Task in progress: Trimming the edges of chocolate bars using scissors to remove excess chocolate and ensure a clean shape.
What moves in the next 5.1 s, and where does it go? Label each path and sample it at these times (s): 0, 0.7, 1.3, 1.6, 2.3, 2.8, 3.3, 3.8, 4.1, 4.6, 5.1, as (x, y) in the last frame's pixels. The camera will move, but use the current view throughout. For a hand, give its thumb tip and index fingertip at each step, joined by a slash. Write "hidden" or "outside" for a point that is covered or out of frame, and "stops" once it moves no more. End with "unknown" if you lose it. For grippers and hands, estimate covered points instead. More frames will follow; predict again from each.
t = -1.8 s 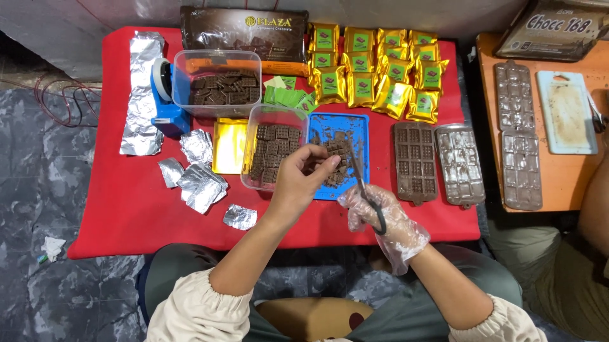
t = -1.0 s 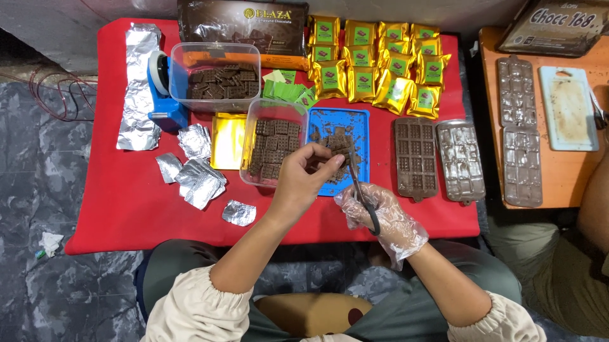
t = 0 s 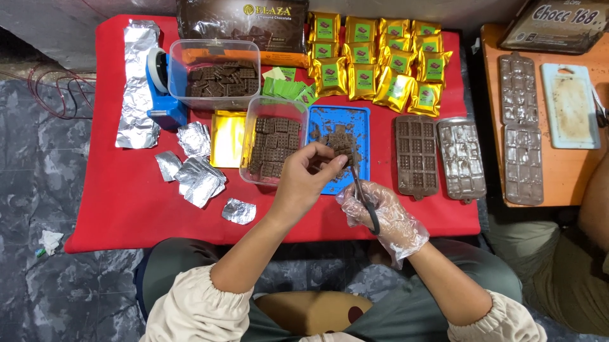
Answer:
black-handled scissors: (358, 187) (359, 186) (362, 180) (382, 165) (380, 166) (381, 165) (387, 164) (388, 164) (390, 164) (392, 164) (364, 182)
small chocolate bar: (344, 156) (344, 155) (344, 156) (356, 167) (353, 164) (356, 167) (359, 173) (360, 169) (361, 172) (360, 174) (344, 152)
left hand: (346, 162)/(338, 161) (346, 161)/(338, 160) (346, 160)/(338, 159) (354, 173)/(348, 169) (352, 170)/(346, 166) (353, 172)/(349, 168) (353, 178)/(351, 172) (352, 175)/(351, 167) (352, 175)/(350, 168) (352, 175)/(350, 168) (339, 153)/(336, 151)
right hand: (341, 200)/(344, 201) (341, 202)/(347, 200) (344, 192)/(351, 196) (366, 173)/(366, 182) (362, 175)/(366, 182) (366, 178)/(367, 181) (370, 173)/(369, 170) (368, 175)/(371, 172) (369, 177)/(371, 173) (371, 175)/(374, 174) (349, 193)/(348, 193)

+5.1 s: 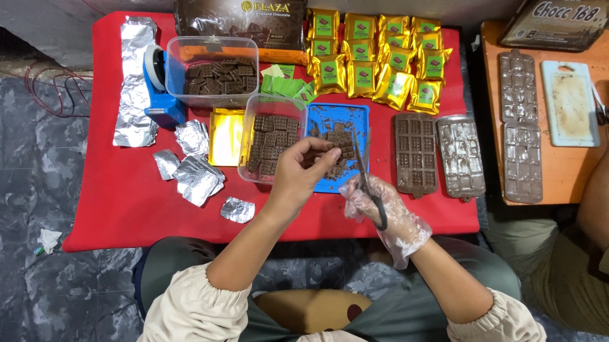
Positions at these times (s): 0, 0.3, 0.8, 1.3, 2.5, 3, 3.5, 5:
black-handled scissors: (364, 181) (361, 185) (361, 184) (363, 184) (362, 183) (364, 179) (388, 161) (361, 183)
small chocolate bar: (344, 150) (346, 150) (345, 151) (346, 151) (348, 152) (348, 153) (363, 172) (343, 153)
left hand: (339, 152)/(336, 149) (339, 153)/(336, 150) (341, 157)/(335, 155) (341, 158)/(336, 156) (343, 157)/(337, 155) (345, 158)/(340, 153) (357, 177)/(356, 167) (342, 161)/(337, 156)
right hand: (349, 191)/(348, 191) (345, 197)/(345, 197) (344, 197)/(347, 196) (346, 197)/(349, 196) (342, 200)/(349, 199) (343, 195)/(351, 196) (374, 170)/(372, 176) (341, 198)/(345, 193)

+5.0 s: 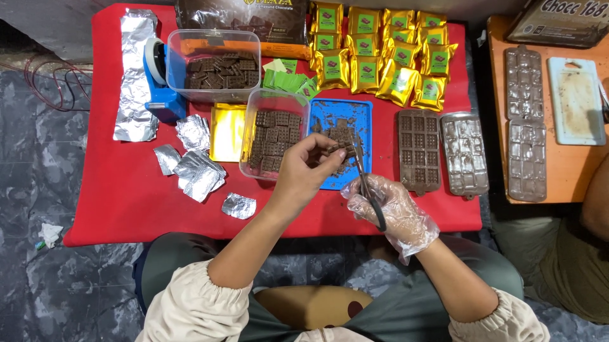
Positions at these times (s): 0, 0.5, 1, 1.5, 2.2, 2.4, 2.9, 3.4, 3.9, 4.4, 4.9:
black-handled scissors: (364, 181) (363, 181) (363, 181) (364, 180) (387, 164) (393, 162) (385, 164) (391, 164) (364, 183) stops
small chocolate bar: (345, 150) (346, 150) (347, 150) (347, 150) (360, 167) (362, 170) (360, 168) (360, 168) (346, 152) stops
left hand: (345, 158)/(339, 153) (346, 159)/(342, 152) (347, 158)/(343, 152) (346, 159)/(341, 152) (358, 173)/(358, 164) (357, 176)/(357, 166) (355, 171)/(355, 161) (357, 170)/(355, 162) (342, 154)/(339, 148) stops
right hand: (343, 195)/(347, 190) (342, 198)/(347, 194) (343, 197)/(349, 195) (346, 197)/(352, 196) (369, 175)/(371, 178) (375, 170)/(374, 175) (365, 178)/(366, 175) (369, 176)/(370, 175) (349, 198)/(347, 193) (346, 199)/(346, 198) (344, 198)/(346, 197)

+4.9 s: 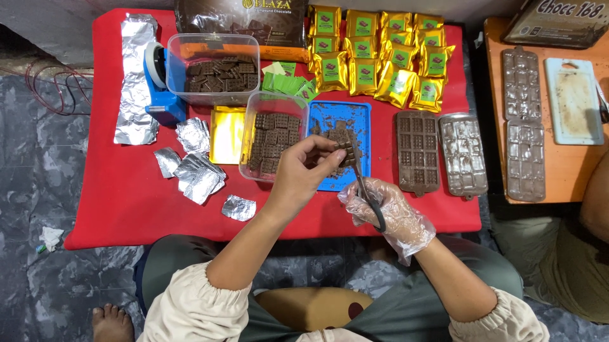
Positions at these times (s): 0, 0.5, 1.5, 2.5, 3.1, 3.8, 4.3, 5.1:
black-handled scissors: (362, 183) (362, 183) (397, 160) (365, 182) (359, 185) (361, 182) (390, 163) (368, 180)
small chocolate bar: (346, 153) (347, 153) (362, 174) (343, 149) (346, 151) (347, 151) (363, 171) (346, 150)
left hand: (344, 157)/(339, 151) (344, 156)/(339, 150) (357, 184)/(357, 171) (342, 152)/(340, 148) (346, 154)/(343, 147) (346, 154)/(343, 148) (356, 177)/(357, 168) (344, 154)/(337, 147)
right hand: (343, 199)/(345, 198) (341, 200)/(347, 200) (374, 168)/(376, 167) (351, 196)/(350, 193) (342, 203)/(344, 198) (342, 202)/(350, 199) (370, 174)/(372, 169) (353, 192)/(351, 185)

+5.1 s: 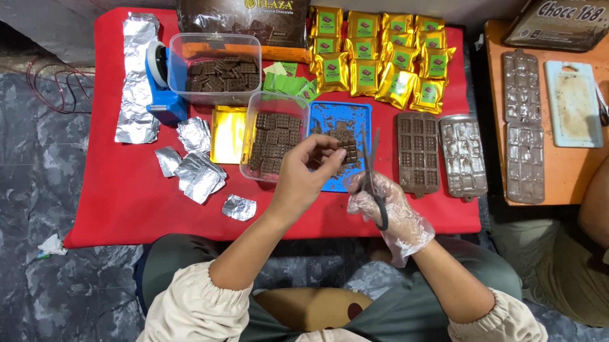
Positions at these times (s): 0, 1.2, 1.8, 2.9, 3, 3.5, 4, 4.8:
black-handled scissors: (369, 181) (362, 183) (364, 180) (393, 163) (390, 166) (366, 184) stops
small chocolate bar: (347, 151) (349, 153) (351, 154) (363, 168) (358, 161) (351, 151) stops
left hand: (345, 154)/(339, 148) (347, 158)/(340, 152) (347, 156)/(341, 151) (354, 171)/(355, 163) (350, 166)/(350, 156) (343, 155)/(343, 146) stops
right hand: (354, 193)/(352, 186) (343, 200)/(349, 199) (345, 197)/(353, 197) (371, 174)/(372, 172) (369, 178)/(368, 172) (347, 197)/(347, 194) (347, 198)/(351, 199) (347, 200)/(355, 198)

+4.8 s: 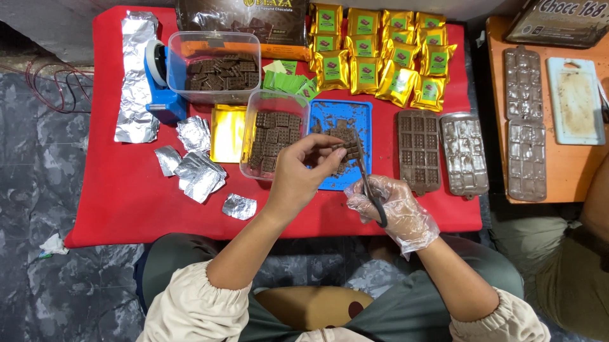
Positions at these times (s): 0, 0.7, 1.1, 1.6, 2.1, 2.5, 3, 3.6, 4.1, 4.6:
black-handled scissors: (365, 181) (397, 159) (389, 162) (366, 183) stops
small chocolate bar: (351, 150) (362, 169) (361, 162) (349, 150) (350, 151) (350, 151) (350, 150) (348, 148) (351, 152) (351, 152)
left hand: (344, 154)/(342, 146) (361, 179)/(358, 162) (354, 168)/(351, 160) (344, 153)/(338, 147) (344, 157)/(340, 150) (346, 158)/(340, 151) (346, 156)/(340, 151) (341, 152)/(336, 147) (346, 156)/(340, 151) (346, 157)/(341, 151)
right hand: (346, 198)/(355, 196) (375, 172)/(378, 167) (368, 177)/(373, 172) (347, 195)/(349, 196) stops

